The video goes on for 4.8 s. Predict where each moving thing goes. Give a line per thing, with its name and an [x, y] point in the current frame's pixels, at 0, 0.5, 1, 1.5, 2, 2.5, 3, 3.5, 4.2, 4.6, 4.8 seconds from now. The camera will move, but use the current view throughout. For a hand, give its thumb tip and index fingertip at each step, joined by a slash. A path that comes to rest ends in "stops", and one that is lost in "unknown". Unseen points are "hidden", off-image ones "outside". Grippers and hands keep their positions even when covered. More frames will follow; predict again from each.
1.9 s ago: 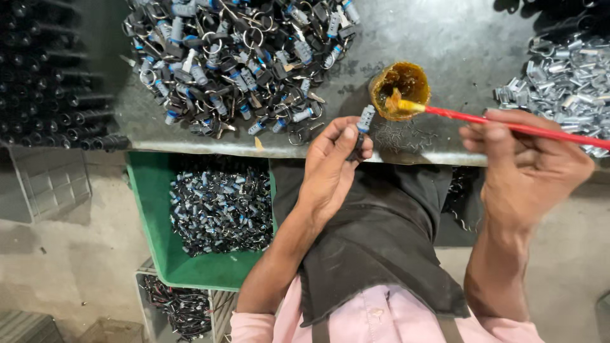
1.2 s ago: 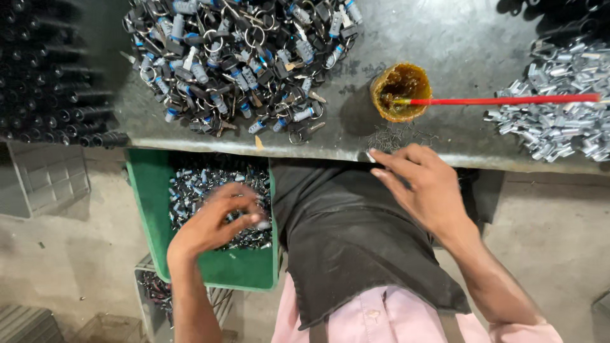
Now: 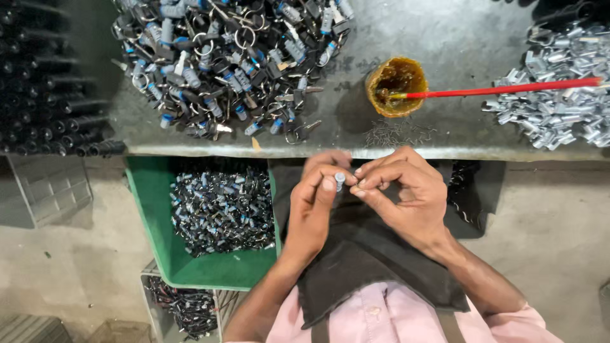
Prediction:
red-handled brush: [496, 90] [496, 90] [496, 90] [496, 90] [494, 127] [477, 113] stops
grey-blue lock cylinder with key: [339, 180] [347, 180] [349, 185] [342, 170] [354, 130] [316, 186] hidden hidden hidden hidden hidden
grey-blue lock cylinder with key: [276, 126] [276, 126] [276, 126] [276, 126] [276, 126] [276, 126] [276, 126] [280, 161] [350, 176] [355, 179] [356, 183]
left hand: [331, 179]/[348, 179] [340, 186]/[349, 175] [341, 193]/[351, 179] [335, 184]/[337, 167] [341, 138]/[350, 131] [303, 190]/[328, 165] [272, 152]/[261, 137] [274, 153]/[286, 155] [346, 185]/[353, 169] [347, 187]/[358, 172] [348, 189]/[361, 173]
right hand: [359, 188]/[368, 182] [358, 191]/[364, 185] [366, 193]/[373, 183] [447, 111]/[473, 86] [499, 118]/[497, 116] [424, 134]/[425, 121] [358, 163]/[356, 139] [366, 173]/[363, 166] [365, 185]/[370, 177] stops

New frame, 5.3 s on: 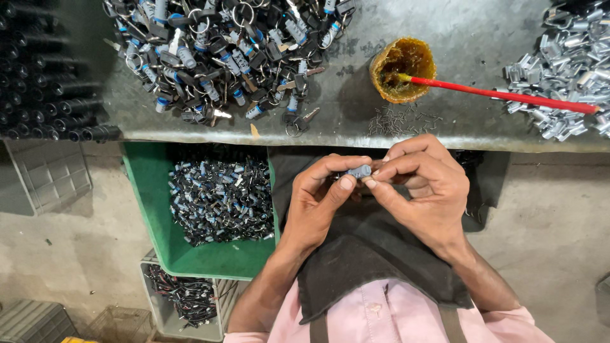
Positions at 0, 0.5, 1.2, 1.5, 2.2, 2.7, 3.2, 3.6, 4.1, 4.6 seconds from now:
red-handled brush: [497, 94] [497, 94] [524, 108] [510, 120] [497, 97] stops
grey-blue lock cylinder with key: [357, 172] [363, 184] [371, 124] [367, 120] hidden hidden hidden hidden hidden hidden
grey-blue lock cylinder with key: [292, 102] [292, 102] [292, 102] [292, 102] [292, 102] [284, 135] [345, 162] [347, 146] [346, 149] [361, 158]
left hand: [352, 181]/[363, 163] [355, 186]/[372, 178] [356, 130]/[363, 120] [349, 126]/[362, 119] [279, 146]/[271, 138] [282, 136]/[293, 129] [363, 167]/[361, 165] [354, 147]/[348, 150] [342, 158]/[349, 138] [353, 167]/[364, 151]
right hand: [372, 179]/[382, 172] [376, 193]/[397, 165] [523, 99]/[528, 93] [525, 121]/[517, 119] [374, 157]/[369, 140] [375, 163]/[377, 154] [371, 175]/[379, 168] [366, 158]/[370, 150] [367, 161]/[376, 156] [371, 165]/[379, 157]

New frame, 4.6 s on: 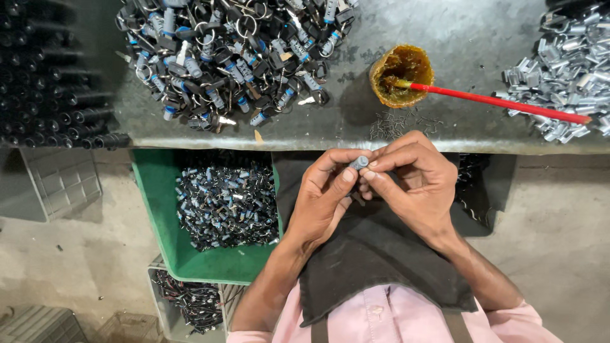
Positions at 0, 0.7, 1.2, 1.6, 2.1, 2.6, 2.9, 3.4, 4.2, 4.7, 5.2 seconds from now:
red-handled brush: [492, 101] [517, 110] [510, 96] [510, 96] [510, 96] [510, 96] [510, 96] [510, 96] [543, 125] [506, 80] [506, 80]
grey-blue lock cylinder with key: [358, 165] [358, 120] [329, 209] hidden hidden hidden hidden hidden hidden hidden hidden
grey-blue lock cylinder with key: [285, 97] [285, 97] [285, 97] [293, 112] [305, 134] [347, 169] [354, 171] [355, 173] [372, 132] [244, 197] hidden
grey-blue lock cylinder with key: [310, 81] [310, 81] [310, 81] [310, 81] [310, 81] [310, 81] [310, 81] [310, 81] [310, 81] [310, 81] [324, 87]
left hand: [351, 173]/[362, 157] [344, 125]/[354, 119] [323, 209]/[333, 191] [316, 95]/[296, 104] [311, 137]/[309, 116] [342, 176]/[350, 163] [347, 178]/[356, 167] [347, 182]/[354, 162] [357, 137]/[368, 131] [258, 193]/[253, 184] [324, 99]/[318, 79]
right hand: [369, 171]/[376, 164] [504, 104]/[507, 97] [438, 152]/[440, 129] [351, 162]/[342, 142] [376, 168]/[384, 171] [360, 179]/[366, 175] [364, 184]/[371, 176] [443, 148]/[472, 104] [512, 112]/[514, 104] [385, 154]/[383, 129] [366, 160]/[362, 148]

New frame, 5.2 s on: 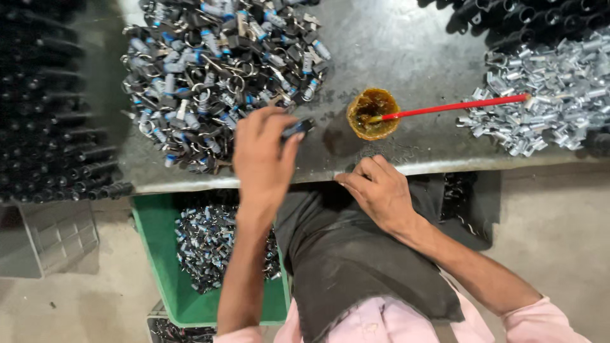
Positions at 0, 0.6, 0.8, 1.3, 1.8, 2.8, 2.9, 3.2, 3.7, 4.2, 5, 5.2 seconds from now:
red-handled brush: [450, 107] [450, 107] [450, 107] [450, 107] [423, 123] [426, 141] [426, 141] [426, 141] [426, 141] [426, 141] [416, 142] [431, 134]
grey-blue lock cylinder with key: [295, 129] [264, 203] [320, 196] [325, 201] [331, 163] hidden hidden hidden hidden hidden hidden hidden
grey-blue lock cylinder with key: [267, 143] [267, 143] [267, 143] [267, 143] [267, 143] [267, 143] [267, 143] [283, 182] [354, 199] [417, 168] [333, 200] [325, 177]
left hand: [298, 138]/[290, 122] [259, 197]/[281, 197] [320, 202]/[326, 184] [320, 209]/[330, 195] [324, 169]/[328, 160] [268, 198]/[259, 186] [283, 168]/[269, 155] [293, 180]/[282, 173] [347, 203]/[359, 192] [383, 200]/[385, 188] [323, 205]/[324, 195] [323, 179]/[329, 171]
right hand: [343, 186]/[338, 176] [350, 170]/[354, 167] [341, 201]/[345, 194] [338, 206]/[341, 196] [420, 125]/[424, 116] [338, 191]/[333, 165] [338, 192]/[332, 166] [343, 194]/[337, 186] [377, 200]/[374, 192] [394, 199]/[398, 190] [412, 146]/[418, 137] [432, 132]/[438, 127]

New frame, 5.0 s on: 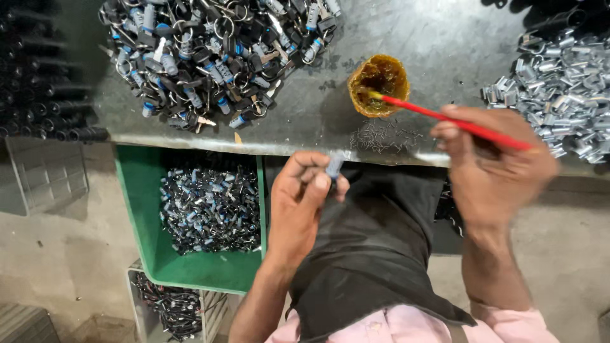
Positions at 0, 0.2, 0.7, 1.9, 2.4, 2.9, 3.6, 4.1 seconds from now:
red-handled brush: [450, 120] [472, 111] [500, 133] [484, 48] stops
grey-blue lock cylinder with key: [334, 169] [340, 143] [330, 135] hidden hidden hidden hidden hidden
grey-blue lock cylinder with key: [236, 121] [236, 121] [236, 121] [283, 159] [313, 160] [313, 153] [335, 165] [322, 165]
left hand: [325, 177]/[328, 166] [330, 148]/[338, 140] [314, 142]/[331, 139] [301, 163]/[305, 165] [325, 167]/[327, 171] [310, 160]/[321, 145] [333, 173]/[322, 160] [329, 171]/[313, 153]
right hand: [443, 124]/[453, 115] [474, 109]/[482, 104] [522, 123]/[519, 123] [334, 172]/[333, 163] [334, 178]/[333, 168] [344, 175]/[349, 167] [349, 174]/[357, 165] [430, 112]/[461, 80]

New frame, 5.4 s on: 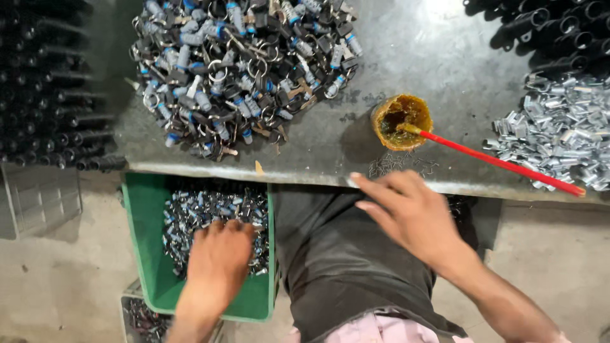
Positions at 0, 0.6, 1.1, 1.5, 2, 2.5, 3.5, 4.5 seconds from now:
red-handled brush: [492, 160] [492, 160] [492, 160] [492, 160] [492, 160] [502, 145] [499, 131] [499, 131]
grey-blue lock cylinder with key: hidden outside [362, 108] [371, 195] [368, 196] [367, 171] hidden hidden
left hand: [258, 236]/[255, 221] [350, 133]/[355, 104] unknown
right hand: [361, 206]/[355, 172] [368, 217]/[367, 206] [387, 218]/[392, 225] [385, 209]/[392, 204] [380, 207]/[388, 200] [475, 140]/[486, 132] [397, 174]/[397, 154] [371, 210]/[377, 201]

